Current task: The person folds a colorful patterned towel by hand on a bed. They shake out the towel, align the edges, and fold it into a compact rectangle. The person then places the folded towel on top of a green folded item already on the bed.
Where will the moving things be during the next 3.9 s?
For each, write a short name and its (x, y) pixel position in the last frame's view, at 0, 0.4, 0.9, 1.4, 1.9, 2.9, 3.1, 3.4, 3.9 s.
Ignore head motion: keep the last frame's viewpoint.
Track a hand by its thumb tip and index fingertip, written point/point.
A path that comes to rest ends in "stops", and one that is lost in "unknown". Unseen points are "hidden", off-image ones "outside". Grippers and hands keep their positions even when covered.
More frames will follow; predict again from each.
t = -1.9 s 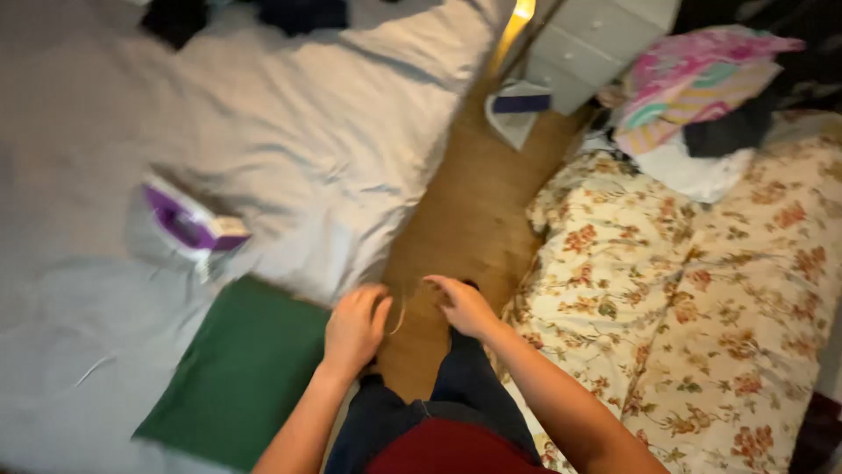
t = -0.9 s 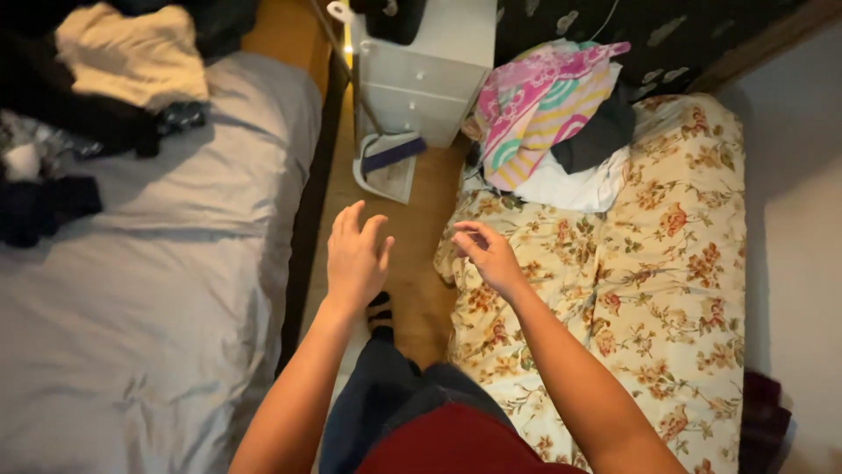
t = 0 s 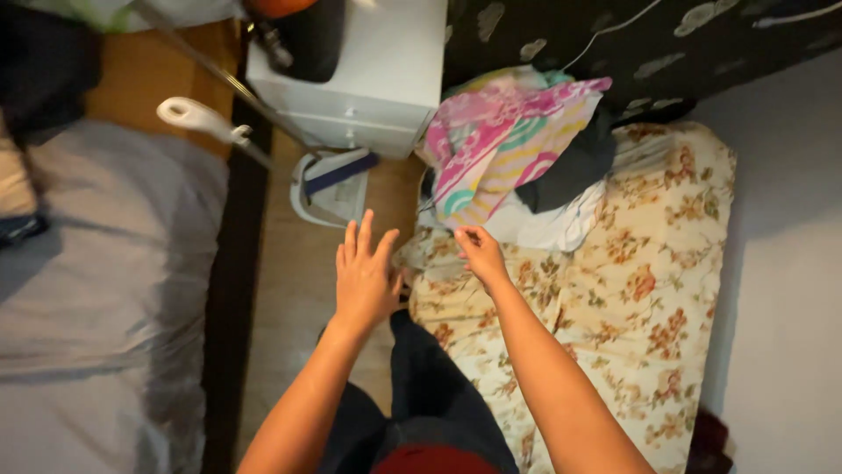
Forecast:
colorful pink, yellow and teal patterned towel: (503, 142) (503, 142) (481, 157) (411, 224) (369, 400) (346, 461) outside outside outside
left hand: (401, 273)/(394, 231) (398, 251)/(390, 226) (398, 282)/(393, 265) (422, 302)/(410, 294) (308, 466)/(320, 417) outside outside outside outside
right hand: (458, 233)/(458, 232) (462, 186)/(460, 159) (483, 177)/(483, 174) (422, 288)/(412, 280) (474, 332)/(454, 320) outside/(452, 462) outside/(468, 456) outside outside

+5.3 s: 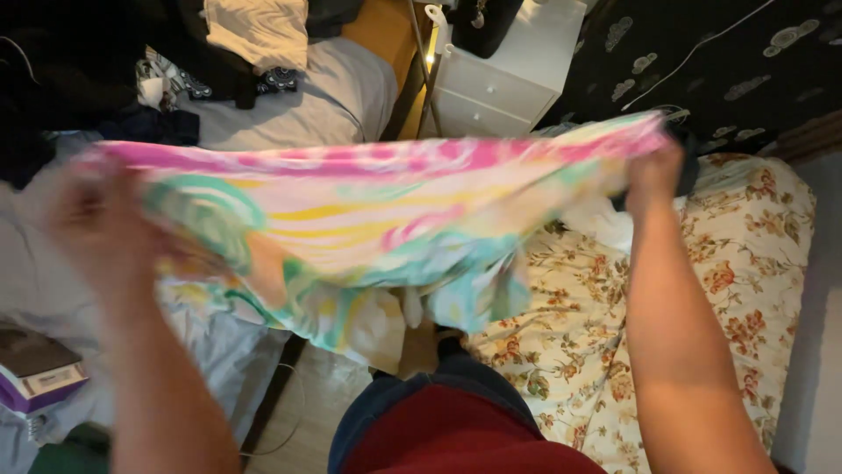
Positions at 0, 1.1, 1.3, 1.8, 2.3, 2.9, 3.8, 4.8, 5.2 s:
colorful pink, yellow and teal patterned towel: (375, 226) (361, 227) (370, 235) (431, 212) (396, 210) (405, 266) (387, 213) (400, 224) (396, 215)
left hand: (79, 183)/(104, 196) (429, 294)/(423, 248) (409, 293)/(410, 286) (211, 158)/(221, 171) (350, 247)/(333, 236) (433, 371)/(417, 361) (378, 247)/(359, 238) (350, 257)/(312, 205) (336, 268)/(324, 246)
right hand: (634, 142)/(624, 138) (442, 302)/(434, 295) (461, 333)/(429, 308) (666, 116)/(659, 107) (499, 194)/(485, 182) (501, 213)/(498, 204) (485, 231)/(479, 223) (541, 205)/(503, 197) (521, 136)/(516, 132)

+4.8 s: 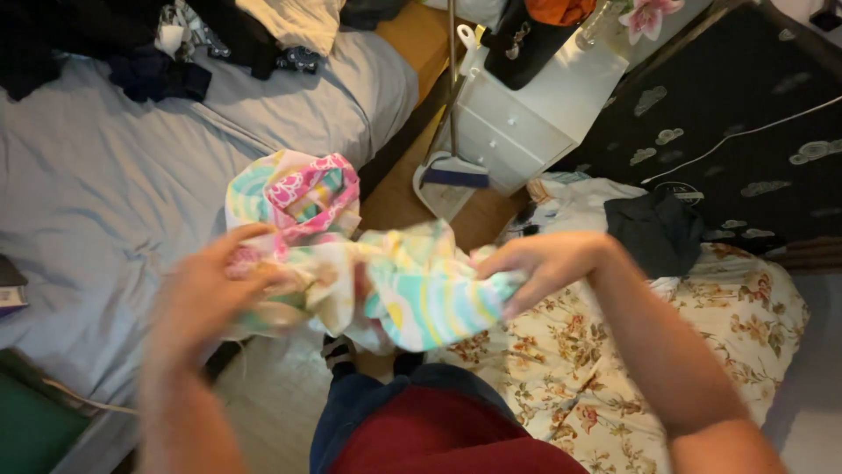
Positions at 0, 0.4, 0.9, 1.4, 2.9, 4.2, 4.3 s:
colorful pink, yellow and teal patterned towel: (355, 261) (362, 245) (346, 236) (330, 237) (305, 250) (337, 250) (339, 253)
left hand: (293, 284)/(271, 220) (283, 287)/(278, 261) (376, 309)/(389, 295) (391, 297)/(408, 283) (160, 242)/(170, 254) (311, 286)/(316, 255) (317, 288)/(320, 259)
right hand: (504, 276)/(471, 256) (512, 193)/(507, 189) (437, 235)/(429, 214) (401, 264)/(403, 249) (421, 275)/(427, 255) (347, 315)/(352, 296) (343, 314)/(346, 294)

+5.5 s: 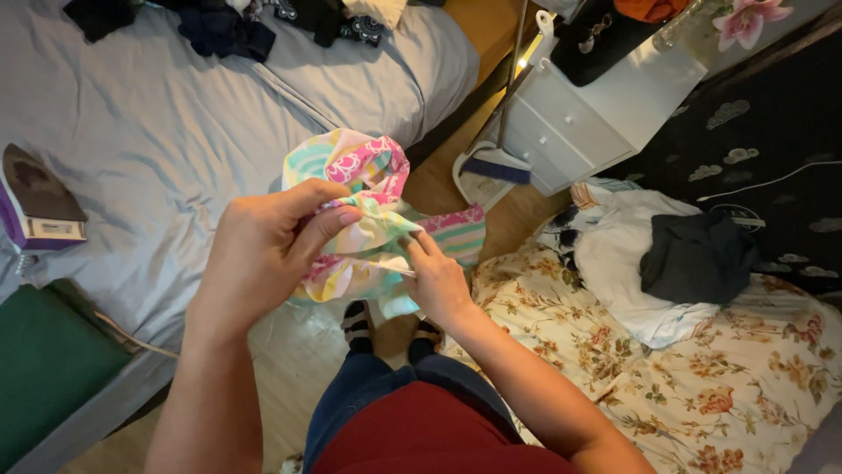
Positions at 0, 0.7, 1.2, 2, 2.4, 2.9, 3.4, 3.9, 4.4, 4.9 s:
colorful pink, yellow and teal patterned towel: (371, 224) (373, 220) (381, 231) (402, 239) (390, 238) (393, 246) (378, 235) (380, 242) (372, 234) (369, 231)
left hand: (352, 215)/(349, 197) (336, 209)/(333, 189) (308, 171)/(302, 169) (353, 284)/(361, 257) (346, 271)/(358, 253) (357, 283)/(352, 267) (295, 263)/(288, 248) (312, 238)/(300, 236) (274, 198)/(264, 199) (318, 204)/(303, 198)
right hand: (405, 272)/(405, 241) (408, 284)/(400, 257) (480, 278)/(499, 234) (515, 250)/(532, 220) (489, 274)/(506, 238) (508, 254)/(516, 256) (506, 281)/(519, 236) (509, 249)/(522, 245) (504, 279)/(508, 273) (439, 288)/(446, 276)

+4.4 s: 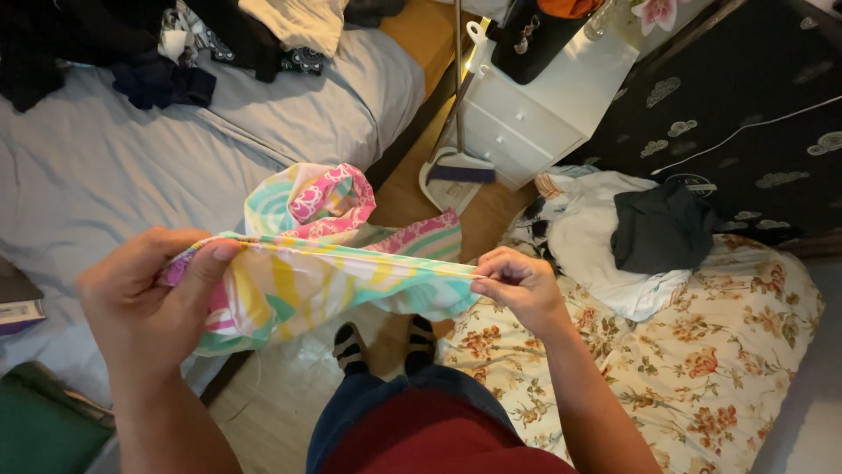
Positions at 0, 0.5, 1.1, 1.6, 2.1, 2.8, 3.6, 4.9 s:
colorful pink, yellow and teal patterned towel: (335, 263) (332, 261) (347, 256) (335, 252) (324, 265) (342, 272) (375, 270) (438, 297)
left hand: (227, 245)/(218, 247) (270, 246)/(255, 243) (321, 202)/(304, 203) (273, 184)/(258, 191) (238, 203)/(218, 209) (281, 247)/(264, 209) (404, 302)/(401, 288) (360, 295)/(346, 282)
right hand: (475, 286)/(478, 280) (413, 305)/(418, 291) (365, 327)/(377, 306) (415, 293)/(422, 290) (454, 281)/(453, 273) (449, 247)/(446, 243) (425, 319)/(431, 298) (547, 338)/(538, 328)

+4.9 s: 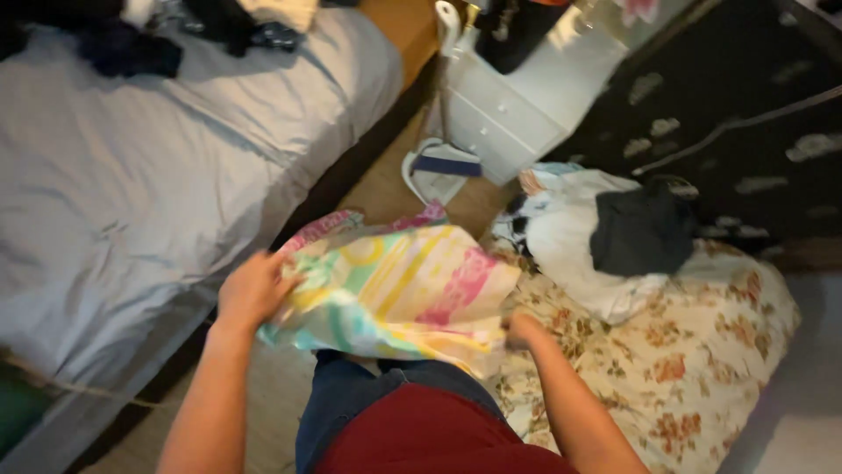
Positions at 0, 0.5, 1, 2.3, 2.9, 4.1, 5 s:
colorful pink, yellow and teal patterned towel: (395, 290) (399, 308) (398, 297) (377, 303) (316, 338) (236, 374) (237, 384)
left hand: (304, 285)/(291, 271) (384, 266)/(389, 256) (371, 306)/(384, 300) (365, 366)/(367, 375) (255, 446)/(256, 434) (37, 469)/(54, 441) (147, 451)/(167, 445)
right hand: (510, 335)/(503, 324) (386, 307)/(380, 271) (395, 324)/(392, 333) (368, 407)/(369, 401) (303, 384)/(287, 383) (251, 464)/(258, 459) (256, 381)/(212, 374)

